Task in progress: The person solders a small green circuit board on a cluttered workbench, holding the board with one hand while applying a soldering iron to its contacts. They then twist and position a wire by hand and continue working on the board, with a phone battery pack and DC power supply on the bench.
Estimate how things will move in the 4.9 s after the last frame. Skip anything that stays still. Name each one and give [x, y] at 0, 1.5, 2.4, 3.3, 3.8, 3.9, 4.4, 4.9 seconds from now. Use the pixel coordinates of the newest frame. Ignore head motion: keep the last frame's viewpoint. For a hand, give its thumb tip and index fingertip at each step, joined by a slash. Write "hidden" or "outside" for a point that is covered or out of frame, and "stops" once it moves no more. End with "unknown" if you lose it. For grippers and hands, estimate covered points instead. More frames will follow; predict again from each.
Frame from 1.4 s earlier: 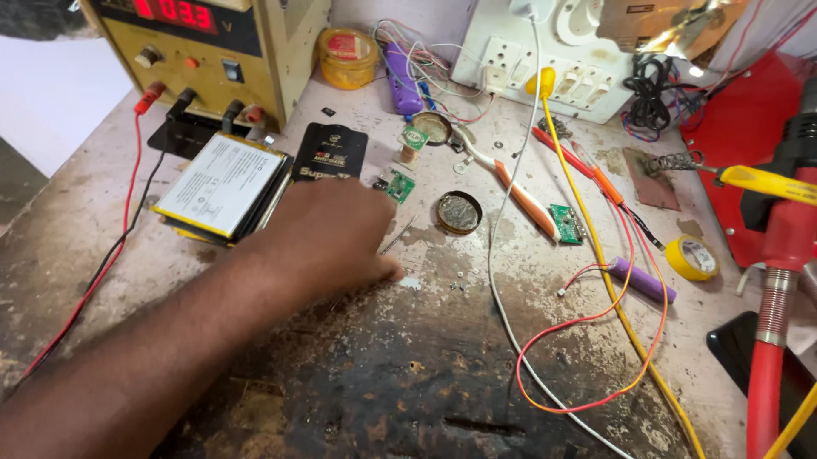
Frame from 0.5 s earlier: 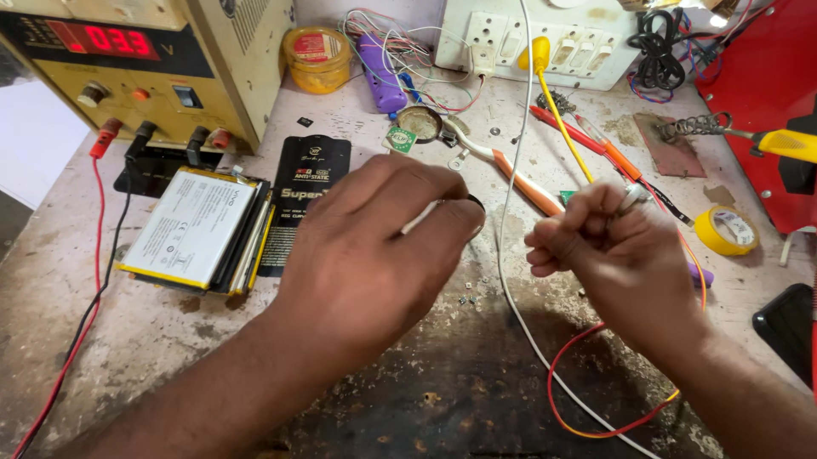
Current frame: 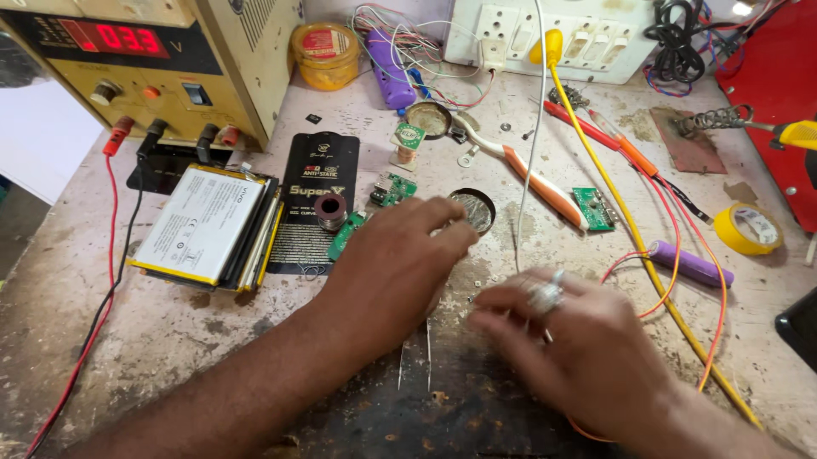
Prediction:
black tweezers: [416, 338] [594, 251] [594, 252] [580, 257] [581, 259] [579, 258] [634, 232] [617, 229]
left hand: [441, 259]/[464, 235] [464, 290]/[455, 281] [464, 292]/[457, 281] [464, 291]/[457, 280] [464, 291]/[457, 281] [464, 291]/[457, 280] [486, 313]/[476, 299] [471, 299]/[484, 289]
right hand: [485, 325]/[488, 308] [530, 280]/[539, 258] [531, 281]/[539, 261] [518, 288]/[524, 266] [517, 288]/[521, 268] [518, 290]/[521, 268] [554, 262]/[567, 239] [546, 266]/[556, 242]

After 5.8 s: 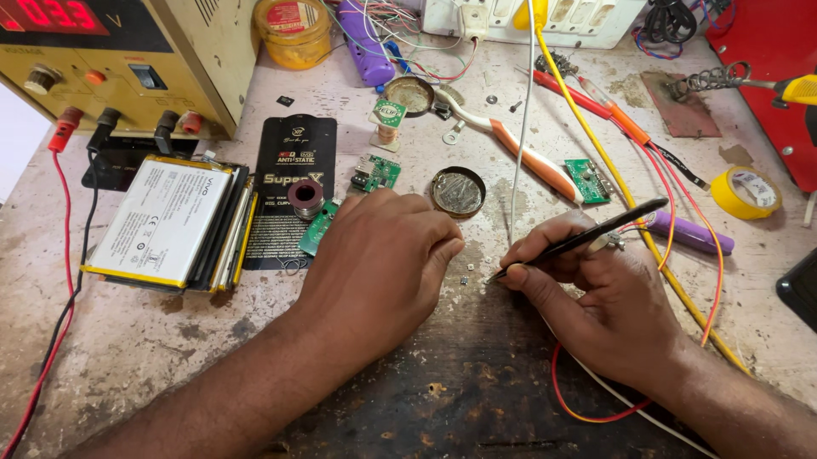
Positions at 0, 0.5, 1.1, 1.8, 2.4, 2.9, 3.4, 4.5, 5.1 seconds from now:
black tweezers: [578, 240] [579, 240] [589, 222] [585, 225] [581, 225] [579, 224] [571, 241] [565, 245] [592, 216]
left hand: [456, 247]/[451, 247] [459, 254]/[450, 254] [453, 285]/[449, 282] [452, 287]/[460, 279] [462, 283]/[455, 279] [453, 289]/[470, 279] [446, 261]/[438, 259] [444, 268]/[444, 269] [467, 294]/[454, 266]
right hand: [520, 279]/[519, 269] [520, 278]/[521, 264] [528, 258]/[535, 235] [526, 266]/[531, 242] [522, 266]/[528, 245] [518, 268]/[526, 244] [510, 285]/[510, 264] [507, 283]/[507, 271] [531, 258]/[537, 244]

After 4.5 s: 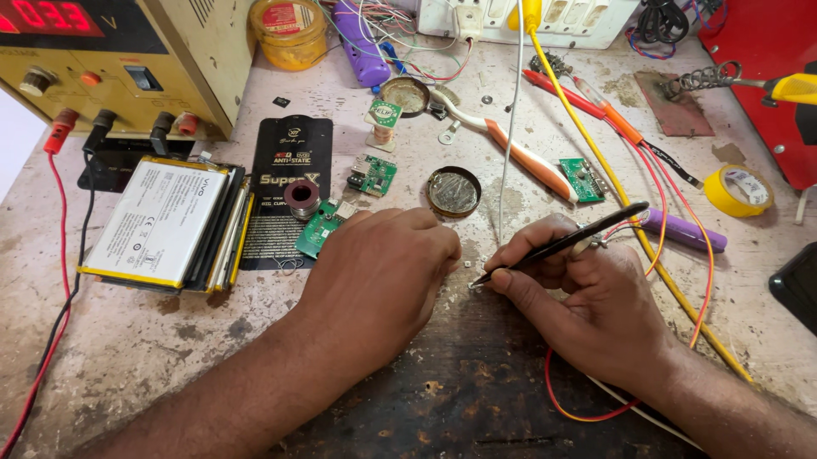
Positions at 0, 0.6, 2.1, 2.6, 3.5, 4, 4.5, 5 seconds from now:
small green circuit board: [373, 176] [373, 176] [373, 176] [373, 176] [392, 226] [404, 173] [422, 197] [427, 222]
black tweezers: [562, 244] [595, 213] [486, 246] [596, 168] [700, 137] [675, 154] [662, 157] [676, 157]
left hand: [441, 267]/[441, 268] [465, 294]/[452, 265] [404, 202]/[407, 196] [355, 159]/[343, 146] [401, 271]/[379, 209] [381, 153]/[414, 137] [390, 175]/[444, 167] [427, 229]/[427, 218]
right hand: [504, 282]/[505, 270] [528, 257]/[533, 243] [466, 267]/[482, 248] [554, 199]/[553, 193] [666, 167]/[673, 144] [663, 178]/[663, 150] [664, 186]/[659, 156] [672, 171]/[665, 148]

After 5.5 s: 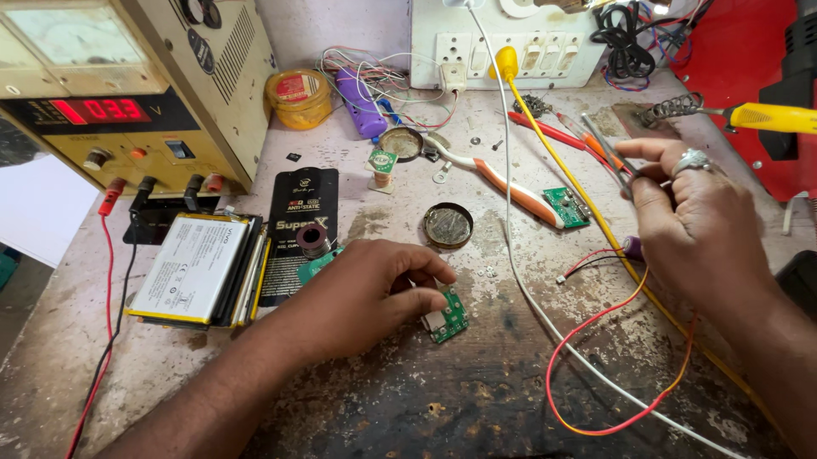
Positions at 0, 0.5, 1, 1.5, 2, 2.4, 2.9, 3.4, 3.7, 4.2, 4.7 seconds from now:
small green circuit board: [444, 315] [451, 317] [450, 318] [448, 277] [404, 200] [424, 219] [431, 237] [452, 255] [455, 259] [458, 259] [466, 263]
black tweezers: [610, 156] [621, 185] [648, 179] [602, 210] stops
half razor blade: hidden hidden hidden hidden [404, 314] [432, 354] [482, 354] [482, 358] [482, 357] [478, 355] [524, 291]
left hand: [440, 304]/[446, 281] [436, 285]/[457, 272] [459, 366]/[445, 294] [449, 317]/[449, 252] [413, 228]/[416, 169] [425, 252]/[434, 184] [433, 268]/[447, 204] [450, 284]/[463, 235] [455, 284]/[461, 240] [456, 283]/[468, 239] [467, 282]/[470, 238]
right hand: [643, 181]/[627, 151] [644, 181]/[636, 151] [662, 191]/[653, 164] [627, 190]/[628, 162] [422, 328]/[414, 306] [454, 391]/[452, 359] [523, 364]/[502, 333] [494, 377]/[462, 360] [534, 401]/[491, 373] [525, 376]/[497, 364] [545, 289]/[522, 276]

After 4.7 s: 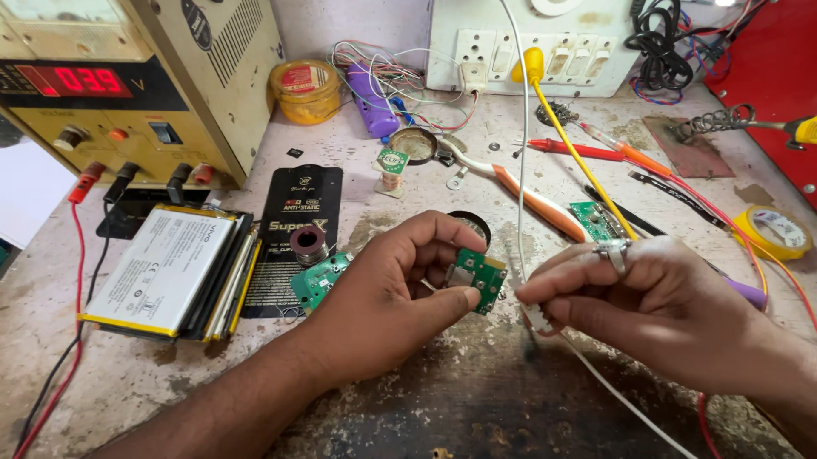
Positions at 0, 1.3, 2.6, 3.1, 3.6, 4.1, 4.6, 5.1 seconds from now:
small green circuit board: [476, 280] [490, 280] [487, 287] [482, 290] [469, 300] [467, 295] stops
half razor blade: [536, 315] [532, 274] [523, 292] [516, 299] [499, 299] [495, 294] stops
left hand: [476, 302]/[481, 253] [488, 302]/[507, 258] [484, 289]/[513, 241] [484, 286]/[510, 256] [481, 298]/[478, 265] [475, 292]/[485, 272] stops
right hand: [560, 314]/[535, 297] [555, 289]/[549, 267] [556, 308]/[541, 288] [547, 316]/[534, 298] [530, 309]/[507, 296] [519, 306]/[503, 294] [514, 303]/[500, 291] [510, 302]/[493, 287]

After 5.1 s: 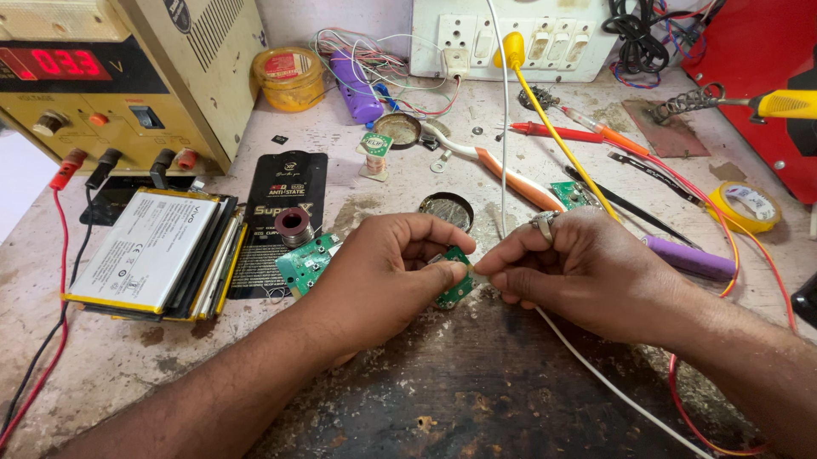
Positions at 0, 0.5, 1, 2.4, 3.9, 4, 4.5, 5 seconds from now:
small green circuit board: [452, 277] [416, 249] [419, 262] [411, 256] stops
half razor blade: [479, 275] [449, 223] [430, 228] [428, 209] stops
yellow soldering iron: [785, 105] [785, 105] [785, 105] [647, 154] [664, 219] [665, 216] [670, 208] [670, 204]
left hand: [462, 273]/[469, 252] [417, 244]/[417, 229] [419, 262]/[422, 215] [414, 255]/[408, 231] stops
right hand: [498, 285]/[481, 272] [639, 137]/[653, 132] [741, 110]/[738, 132] [617, 155]/[614, 151] [691, 209]/[686, 199] [689, 206]/[679, 201] [693, 194]/[674, 181] [694, 192]/[678, 173]

